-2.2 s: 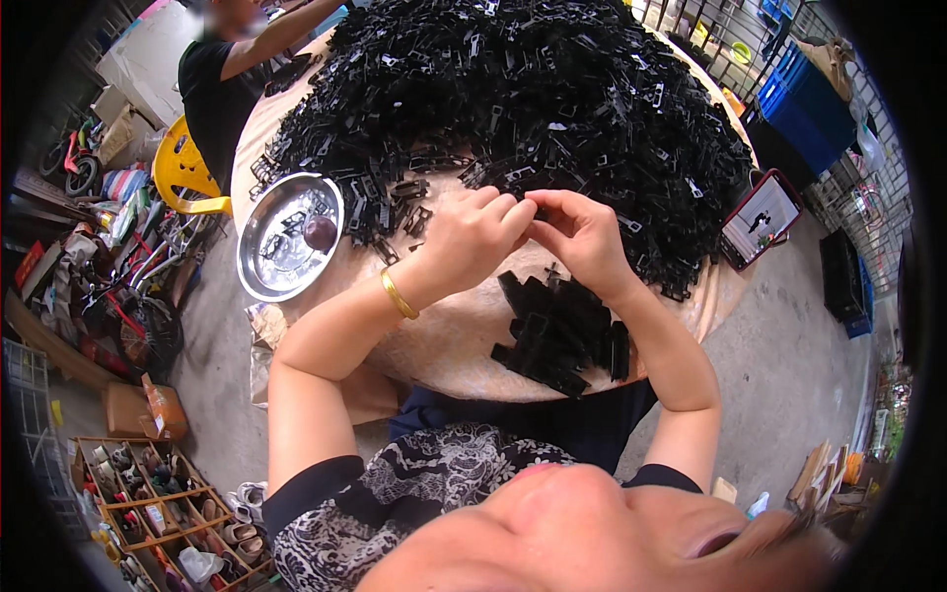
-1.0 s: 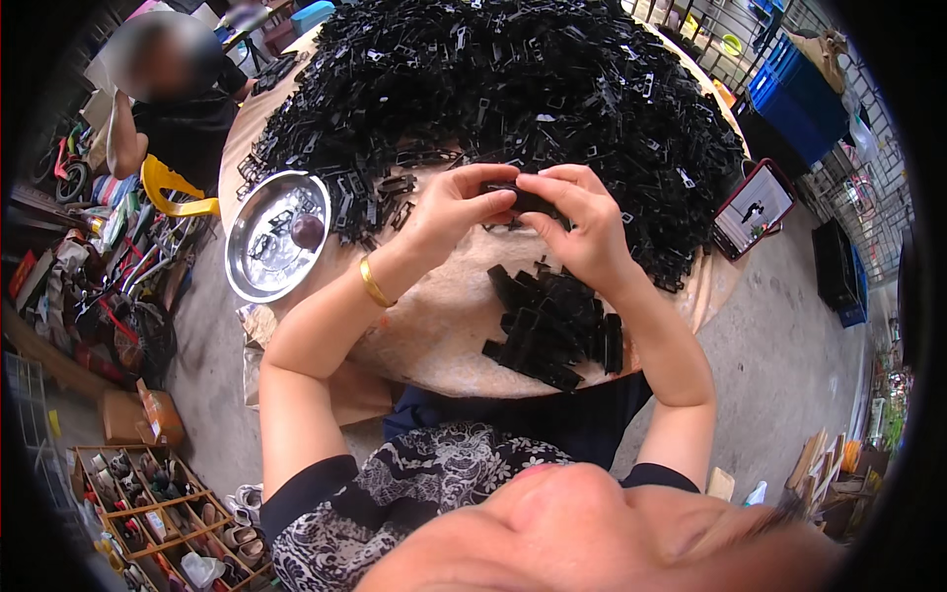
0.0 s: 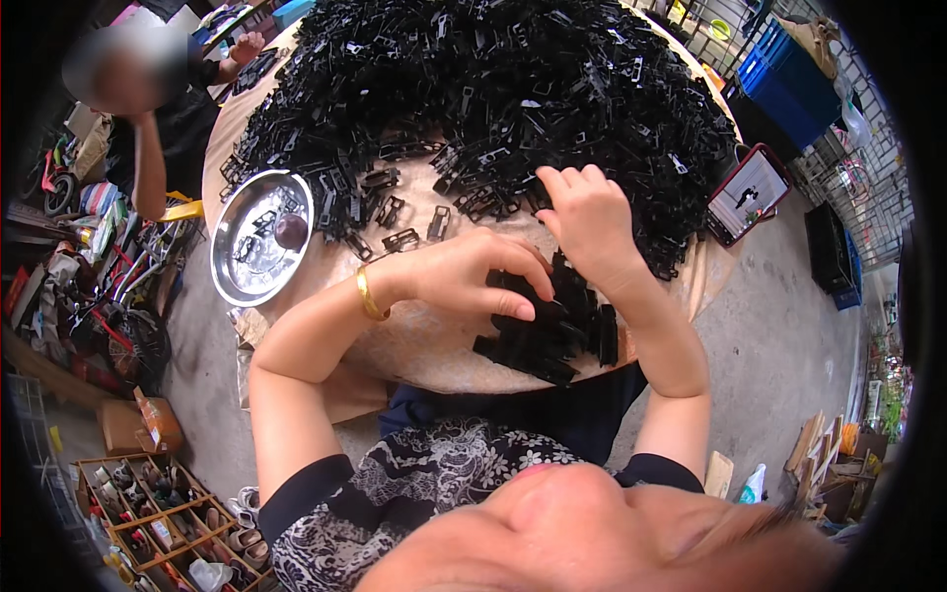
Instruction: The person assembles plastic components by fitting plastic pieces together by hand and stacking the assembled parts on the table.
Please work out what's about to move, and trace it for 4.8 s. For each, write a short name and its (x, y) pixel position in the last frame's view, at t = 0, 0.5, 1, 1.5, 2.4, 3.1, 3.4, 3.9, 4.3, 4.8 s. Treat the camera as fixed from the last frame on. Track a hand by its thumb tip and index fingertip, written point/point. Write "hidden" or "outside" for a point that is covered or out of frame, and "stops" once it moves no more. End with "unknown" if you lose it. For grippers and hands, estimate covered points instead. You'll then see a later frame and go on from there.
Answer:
black plastic latch piece: hidden (528, 183) (517, 185) (507, 176) (504, 174) (507, 179) (505, 183) (498, 193) (490, 211) (510, 201)
left hand: (527, 311)/(541, 293) (513, 212)/(516, 183) (507, 206)/(507, 182) (487, 169)/(491, 164) (478, 164)/(491, 157) (504, 187)/(505, 156) (500, 177)/(509, 161) (381, 186)/(382, 166) (491, 176)/(486, 154) (501, 181)/(505, 164)
right hand: (549, 206)/(544, 175) (552, 197)/(539, 151) (536, 201)/(523, 161) (531, 184)/(524, 164) (530, 189)/(528, 170) (524, 197)/(532, 171) (515, 199)/(524, 187) (508, 211)/(518, 200) (503, 224)/(508, 203) (508, 215)/(516, 189)

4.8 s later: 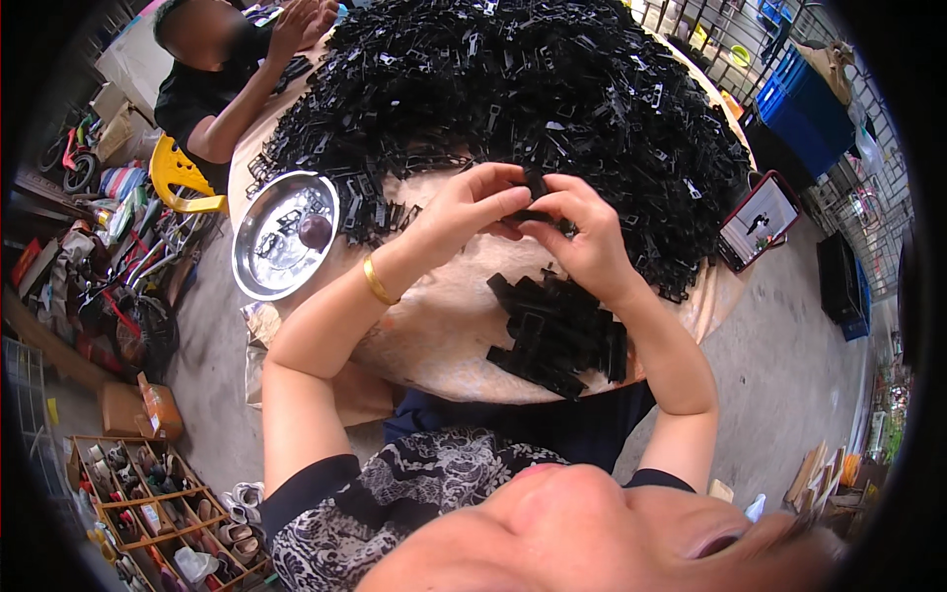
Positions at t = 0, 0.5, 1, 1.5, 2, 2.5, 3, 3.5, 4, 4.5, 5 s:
black plastic latch piece: (530, 218) (527, 184) (532, 189) (523, 192) (527, 195) (549, 309) (544, 330) stops
black plastic latch piece: hidden hidden hidden hidden hidden hidden hidden (430, 142) (526, 199) (524, 206) (545, 242)
small metal clip: hidden hidden hidden hidden hidden hidden (524, 220) (542, 208) (534, 200) hidden hidden
left hand: (522, 197)/(526, 181) (511, 188)/(514, 177) (504, 179)/(520, 172) (517, 200)/(519, 178) (520, 198)/(528, 161) (534, 317)/(554, 299) (415, 157)/(394, 142) (432, 154)/(435, 120) (509, 189)/(521, 178) (511, 187)/(531, 178) (539, 237)/(551, 223)
right hand: (528, 230)/(537, 206) (554, 199)/(563, 187) (546, 199)/(550, 186) (535, 213)/(546, 188) (542, 214)/(544, 217) (558, 219)/(543, 205) (536, 234)/(526, 216) (533, 224)/(532, 193) (540, 211)/(542, 191) (537, 219)/(530, 194) (585, 180)/(592, 158)

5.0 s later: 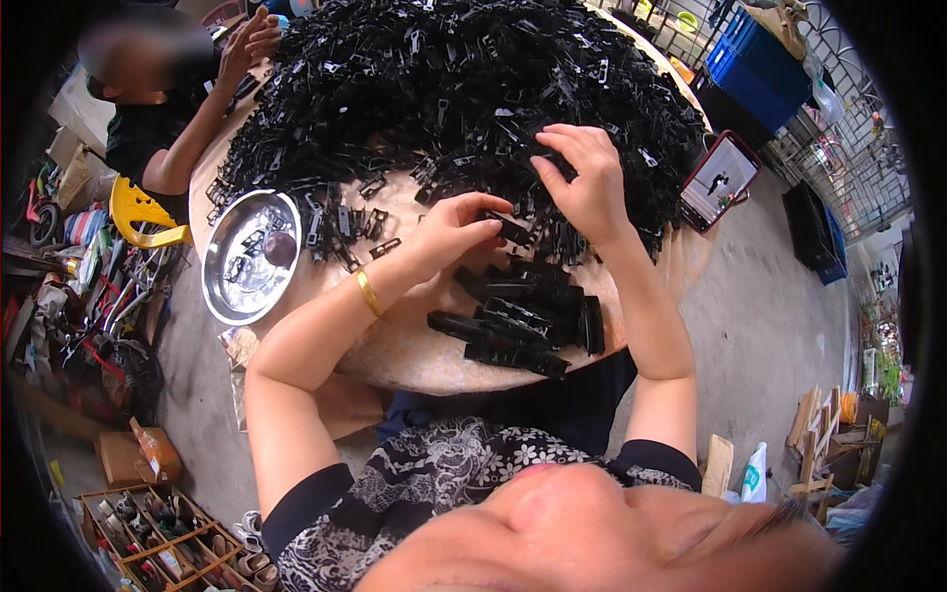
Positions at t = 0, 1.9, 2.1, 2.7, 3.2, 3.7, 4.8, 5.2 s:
black plastic latch piece: (506, 228) (510, 227) (506, 215) (490, 182) (489, 189) (489, 185) (520, 293) (524, 308)
black plastic cover piece: (556, 160) (556, 139) (539, 144) (508, 179) hidden hidden hidden hidden
left hand: (499, 224)/(509, 209) (492, 218)/(503, 208) (486, 206)/(498, 197) (462, 176)/(476, 166) (472, 184)/(476, 171) (467, 178)/(475, 161) (508, 298)/(528, 280) (511, 266)/(524, 257)
right hand: (539, 163)/(543, 140) (539, 162)/(547, 156) (536, 157)/(542, 140) (512, 192)/(511, 161) (501, 204)/(495, 179) (504, 202)/(497, 179) (541, 205)/(529, 193) (539, 202)/(535, 186)

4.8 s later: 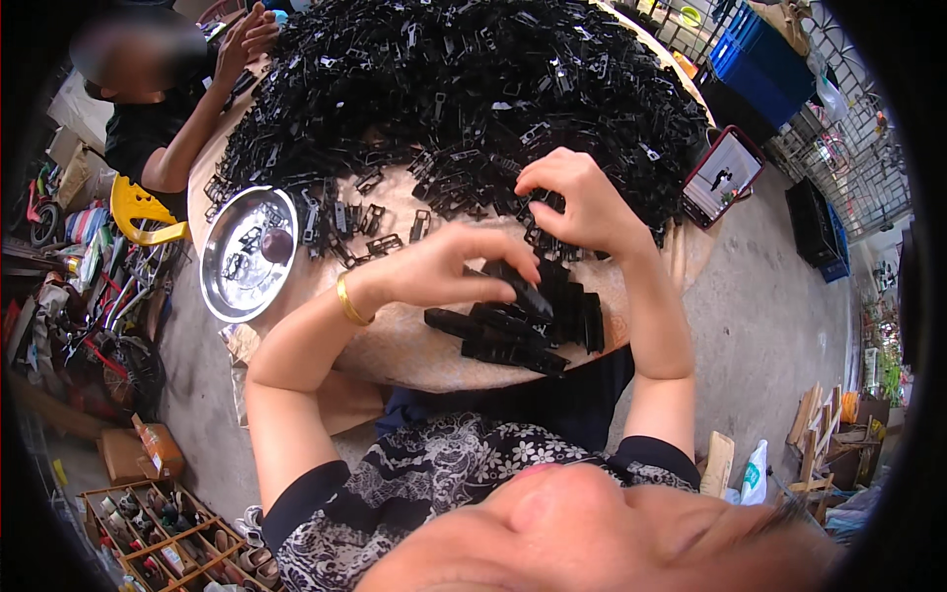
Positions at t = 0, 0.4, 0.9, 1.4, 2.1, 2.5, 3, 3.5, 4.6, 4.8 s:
black plastic latch piece: hidden hidden hidden hidden hidden hidden hidden (431, 109) (473, 175) (478, 185)
small metal clip: hidden hidden hidden hidden hidden hidden hidden (481, 191) (493, 165) (486, 178)
left hand: (506, 295)/(526, 277) (508, 263)/(522, 254) (470, 202)/(479, 178) (485, 186)/(486, 169) (435, 133)/(437, 118) (458, 155)/(466, 143) (466, 137)/(463, 123) (439, 124)/(427, 108) (449, 199)/(464, 159) (454, 197)/(469, 165)
right hand: (540, 200)/(529, 188) (538, 197)/(535, 180) (551, 150)/(550, 142) (574, 131)/(572, 118) (508, 180)/(503, 160) (510, 190)/(511, 181) (537, 153)/(539, 135) (501, 198)/(488, 179) (511, 167)/(507, 159) (503, 179)/(499, 171)

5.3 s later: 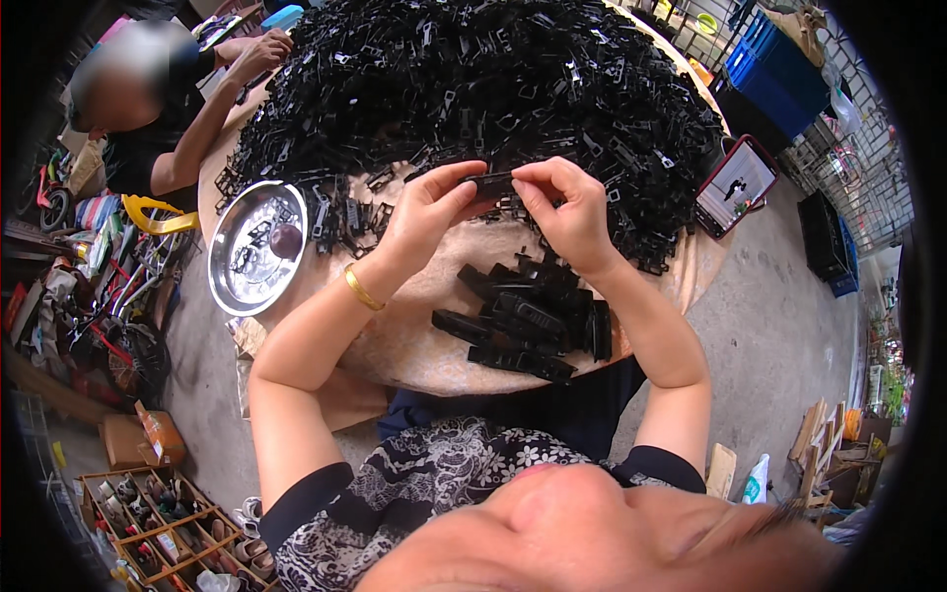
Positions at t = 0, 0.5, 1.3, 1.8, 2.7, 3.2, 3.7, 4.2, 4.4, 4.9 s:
black plastic latch piece: (490, 185) (488, 190) (487, 189) (500, 197) (498, 197) (513, 259) (522, 279) hidden hidden hidden
black plastic cover piece: hidden hidden (546, 158) (512, 199) hidden hidden hidden hidden hidden hidden
black plastic latch piece: hidden hidden hidden hidden hidden hidden hidden (400, 148) (406, 132) (467, 184)
left hand: (473, 184)/(484, 165) (482, 198)/(488, 170) (464, 181)/(474, 167) (469, 185)/(484, 175) (485, 203)/(487, 172) (505, 264)/(517, 240) (404, 154)/(405, 139) (395, 158)/(391, 142) (409, 142)/(402, 121) (449, 167)/(468, 167)
right hand: (520, 184)/(518, 174) (507, 198)/(510, 178) (554, 172)/(553, 154) (514, 215)/(510, 188) (503, 213)/(499, 182) (530, 175)/(519, 172) (502, 221)/(495, 208) (490, 247)/(483, 233) (500, 211)/(496, 191) (503, 192)/(507, 192)

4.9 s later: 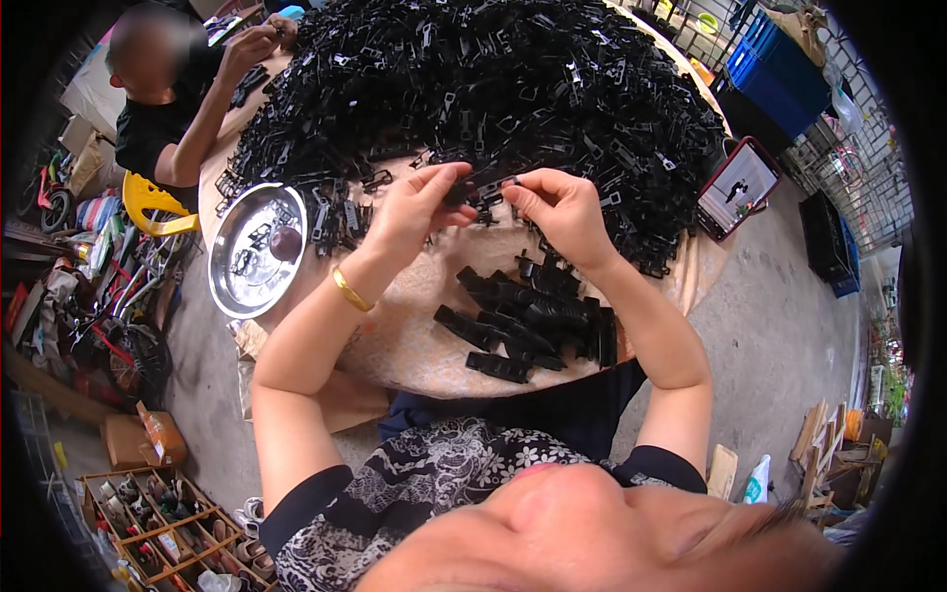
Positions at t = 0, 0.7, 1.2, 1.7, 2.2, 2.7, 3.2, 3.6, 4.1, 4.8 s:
black plastic latch piece: (468, 186) (487, 191) (492, 183) (499, 185) (486, 179) (486, 177) (478, 176) (473, 177) (480, 184) (506, 273)
black plastic cover piece: hidden hidden hidden hidden (524, 158) (500, 170) hidden hidden hidden hidden
left hand: (450, 169)/(469, 169) (484, 202)/(482, 165) (474, 188)/(481, 163) (470, 179)/(483, 162) (465, 177)/(479, 161) (461, 179)/(471, 159) (467, 186)/(468, 156) (471, 191)/(464, 158) (480, 199)/(483, 159) (475, 213)/(492, 224)
right hand: (504, 195)/(508, 195) (508, 191)/(525, 199) (530, 161)/(537, 164) (498, 93)/(473, 80) (518, 167)/(511, 149) (504, 179)/(500, 170) (499, 179)/(502, 183) (503, 182)/(512, 163) (504, 182)/(501, 175) (511, 213)/(518, 204)

